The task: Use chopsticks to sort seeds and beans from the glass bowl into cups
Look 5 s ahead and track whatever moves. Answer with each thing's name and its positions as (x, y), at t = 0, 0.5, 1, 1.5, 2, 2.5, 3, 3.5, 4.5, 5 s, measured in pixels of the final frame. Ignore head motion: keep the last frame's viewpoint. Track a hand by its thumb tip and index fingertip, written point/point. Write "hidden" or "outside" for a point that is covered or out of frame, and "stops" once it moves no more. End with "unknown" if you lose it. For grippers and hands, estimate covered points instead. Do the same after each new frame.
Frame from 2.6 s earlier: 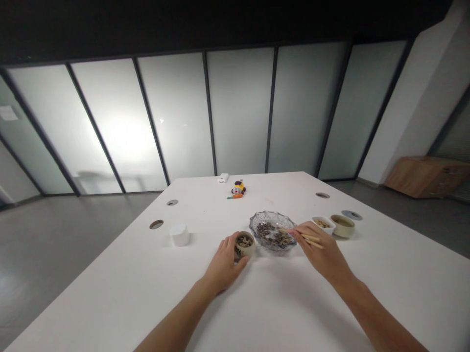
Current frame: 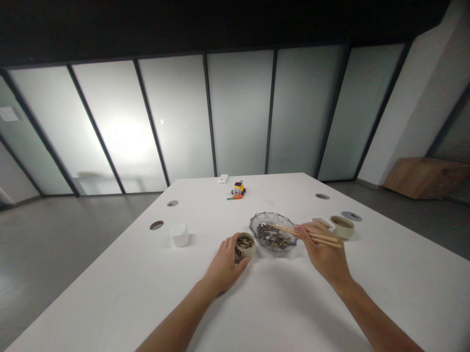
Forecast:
pair of wooden chopsticks: (305, 234) (292, 245) (307, 235) (303, 235) (299, 240) (308, 236) (303, 237) (306, 236) (313, 233) (302, 236)
right hand: (296, 226)/(295, 236) (287, 234)/(282, 243) (296, 227)/(299, 243) (293, 229)/(292, 236) (293, 230)/(287, 237) (299, 227)/(302, 238) (292, 230)/(292, 240) (296, 227)/(298, 239) (308, 222)/(300, 232) (292, 231)/(291, 239)

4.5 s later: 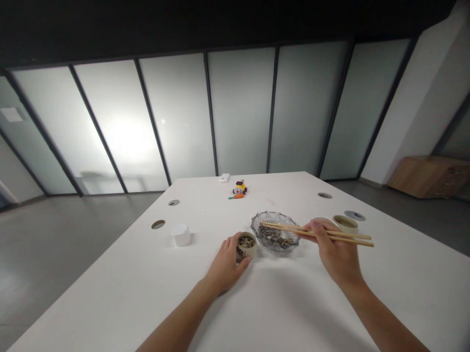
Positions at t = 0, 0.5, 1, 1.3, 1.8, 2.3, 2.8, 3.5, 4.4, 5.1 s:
pair of wooden chopsticks: (316, 233) (304, 236) (303, 238) (307, 236) (305, 244) (303, 238) (304, 237) (310, 236) stops
right hand: (310, 221)/(303, 231) (295, 231)/(293, 238) (291, 233)/(288, 239) (295, 230)/(294, 236) (294, 233)/(288, 239) (292, 231)/(289, 238) (293, 230)/(290, 238) (301, 227)/(295, 235) (298, 228)/(303, 243) (304, 224)/(303, 236)

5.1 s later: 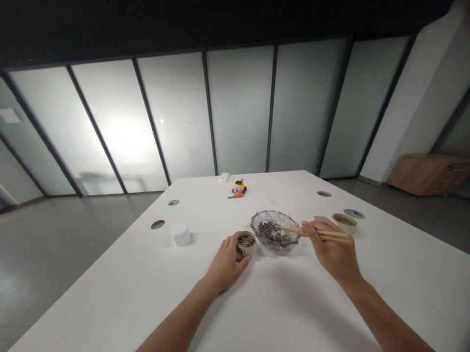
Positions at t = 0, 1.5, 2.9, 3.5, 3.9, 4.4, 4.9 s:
pair of wooden chopsticks: (312, 233) (308, 235) (307, 234) (304, 236) (304, 236) (305, 236) (299, 240)
right hand: (303, 223)/(303, 234) (297, 227)/(302, 242) (296, 226)/(297, 238) (293, 230)/(290, 237) (291, 230)/(288, 238) (293, 229)/(293, 239) (293, 232)/(286, 239)

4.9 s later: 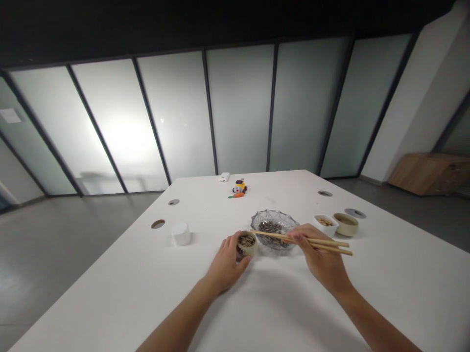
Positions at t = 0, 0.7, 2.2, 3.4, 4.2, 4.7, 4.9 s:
pair of wooden chopsticks: (300, 241) (310, 232) (315, 234) (313, 236) stops
right hand: (294, 232)/(287, 239) (296, 228)/(299, 241) (304, 225)/(308, 239) (303, 228)/(301, 239) (295, 230)/(299, 243) (297, 229)/(299, 242) (300, 227)/(300, 239)

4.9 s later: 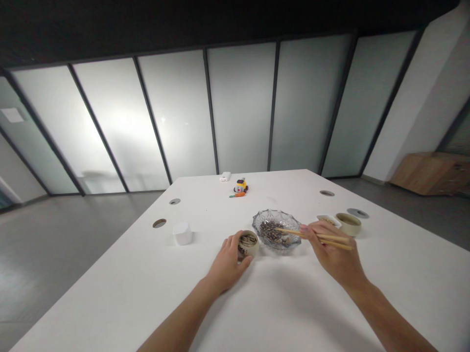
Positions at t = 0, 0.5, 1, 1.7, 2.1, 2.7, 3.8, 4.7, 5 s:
right hand: (303, 227)/(302, 238) (300, 234)/(293, 239) (299, 228)/(300, 239) (303, 225)/(301, 234) (296, 229)/(295, 237) (297, 228)/(297, 237) (299, 226)/(303, 243) (295, 234)/(293, 245) (294, 233)/(293, 242)

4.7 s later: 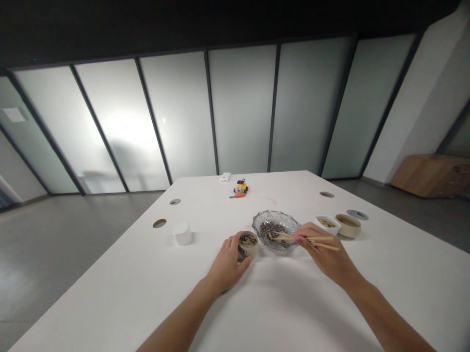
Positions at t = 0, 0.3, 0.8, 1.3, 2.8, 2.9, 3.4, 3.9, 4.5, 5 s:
pair of wooden chopsticks: (307, 241) (305, 239) (307, 235) (318, 238) (307, 236) (304, 236) (301, 238) (306, 239) (297, 239) (303, 233)
right hand: (294, 235)/(293, 246) (293, 233)/(292, 242) (296, 230)/(293, 236) (309, 229)/(301, 236) (294, 230)/(292, 239) (293, 232)/(291, 240) (291, 233)/(289, 241) (298, 231)/(291, 238) (287, 232)/(283, 238) (296, 227)/(292, 232)

